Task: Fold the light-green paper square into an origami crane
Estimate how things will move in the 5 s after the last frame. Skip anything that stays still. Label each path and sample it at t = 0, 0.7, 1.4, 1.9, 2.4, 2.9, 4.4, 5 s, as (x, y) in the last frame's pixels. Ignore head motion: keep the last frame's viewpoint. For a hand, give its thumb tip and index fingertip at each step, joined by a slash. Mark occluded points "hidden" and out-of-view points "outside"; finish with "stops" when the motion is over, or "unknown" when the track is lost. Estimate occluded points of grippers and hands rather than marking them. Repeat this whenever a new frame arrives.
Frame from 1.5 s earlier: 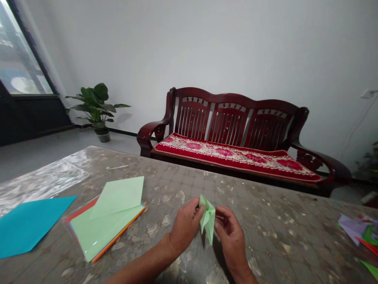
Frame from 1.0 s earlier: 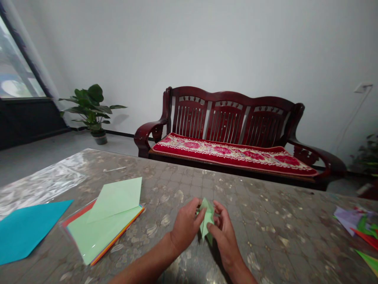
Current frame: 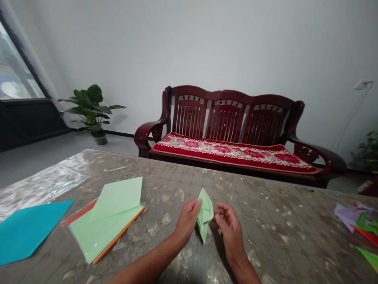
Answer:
light-green folded origami paper: (204, 213) (206, 216) (204, 213) (205, 213) (204, 213) (205, 216) (202, 215) (206, 221)
left hand: (204, 200)/(205, 210) (207, 204)/(207, 213) (203, 199)/(204, 208) (202, 198)/(203, 208) (203, 199)/(204, 207) (207, 207)/(205, 206) (201, 199)/(200, 210) (208, 206)/(206, 209)
right hand: (217, 214)/(217, 206) (216, 213)/(213, 215) (218, 221)/(208, 220) (218, 220)/(209, 220) (217, 220)/(209, 219) (211, 220)/(214, 211) (214, 221)/(210, 218) (212, 213)/(210, 208)

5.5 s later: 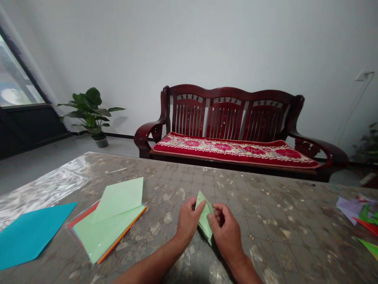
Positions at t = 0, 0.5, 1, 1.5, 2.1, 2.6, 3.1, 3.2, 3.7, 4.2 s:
left hand: (205, 202)/(203, 210) (203, 202)/(201, 206) (204, 202)/(201, 207) (212, 208)/(206, 210) (205, 200)/(204, 205) (208, 203)/(205, 209) (210, 206)/(208, 211) (211, 207)/(209, 212) (213, 210)/(211, 214) (210, 206)/(208, 212)
right hand: (210, 214)/(212, 209) (212, 213)/(209, 220) (208, 214)/(210, 213) (210, 210)/(213, 215) (213, 215)/(206, 210) (208, 220)/(206, 218) (207, 223)/(205, 222) (206, 224)/(204, 223) (204, 227)/(200, 225) (207, 223)/(204, 224)

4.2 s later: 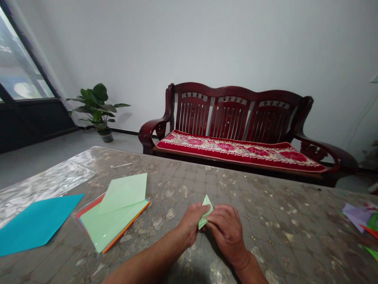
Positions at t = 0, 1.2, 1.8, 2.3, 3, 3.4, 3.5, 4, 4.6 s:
light-green folded origami paper: (206, 212) (210, 210) (211, 220) (211, 215) (209, 210) (206, 210) (206, 210) (205, 214) (203, 213)
left hand: (213, 205)/(210, 210) (215, 207)/(216, 204) (215, 218)/(212, 200) (210, 216)/(208, 220) (211, 233)/(211, 209) (202, 235)/(207, 212) (201, 226)/(206, 209) (198, 213)/(208, 200) (198, 213)/(204, 202)
right hand: (209, 222)/(206, 222) (215, 207)/(217, 206) (216, 207)/(214, 208) (219, 204)/(216, 208) (215, 211)/(212, 204) (216, 224)/(212, 209) (218, 227)/(212, 216) (214, 212)/(205, 207) (213, 209)/(204, 207)

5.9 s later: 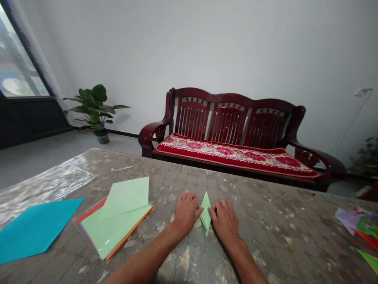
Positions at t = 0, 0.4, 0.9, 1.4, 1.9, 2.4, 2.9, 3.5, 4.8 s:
left hand: (201, 208)/(198, 208) (200, 210)/(205, 208) (204, 213)/(207, 207) (206, 215)/(207, 207) (202, 230)/(208, 208) (206, 216)/(208, 214) (199, 217)/(206, 214) (210, 234)/(209, 212) (210, 237)/(209, 212)
right hand: (211, 208)/(214, 212) (212, 209)/(213, 213) (211, 212)/(208, 212) (210, 213)/(207, 211) (210, 221)/(206, 210) (211, 217)/(206, 210) (213, 218)/(206, 220) (217, 217)/(210, 216) (221, 213)/(213, 209)

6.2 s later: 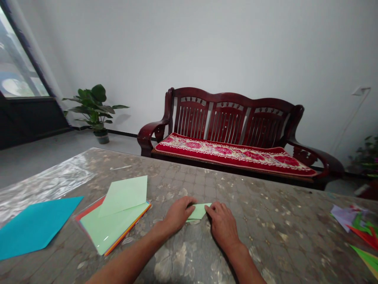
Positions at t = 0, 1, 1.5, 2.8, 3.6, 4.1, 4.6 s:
light-green folded origami paper: (198, 211) (198, 194) (206, 208) (207, 215) (208, 216) stops
left hand: (193, 210)/(198, 205) (203, 197)/(199, 197) (201, 215)/(200, 220) (205, 221)/(204, 217) (206, 222)/(209, 215) stops
right hand: (212, 214)/(204, 208) (211, 206)/(214, 193) (214, 212)/(209, 204) (219, 216)/(217, 215) (220, 213)/(219, 216) (222, 214)/(220, 212) (224, 215)/(220, 211)

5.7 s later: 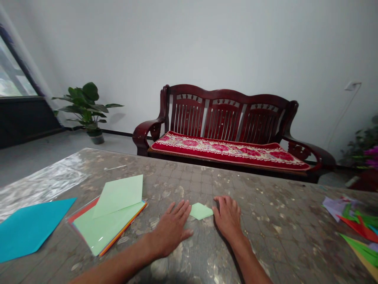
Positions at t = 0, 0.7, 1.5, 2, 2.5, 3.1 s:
left hand: (192, 228)/(194, 209) (194, 209)/(193, 207) (194, 215)/(200, 211) (199, 210)/(202, 212) (198, 206)/(196, 206) (196, 205)/(194, 206)
right hand: (216, 207)/(216, 200) (211, 209)/(216, 190) (213, 216)/(202, 209) (209, 210)/(204, 211) (208, 205)/(209, 208) (207, 204)/(208, 211)

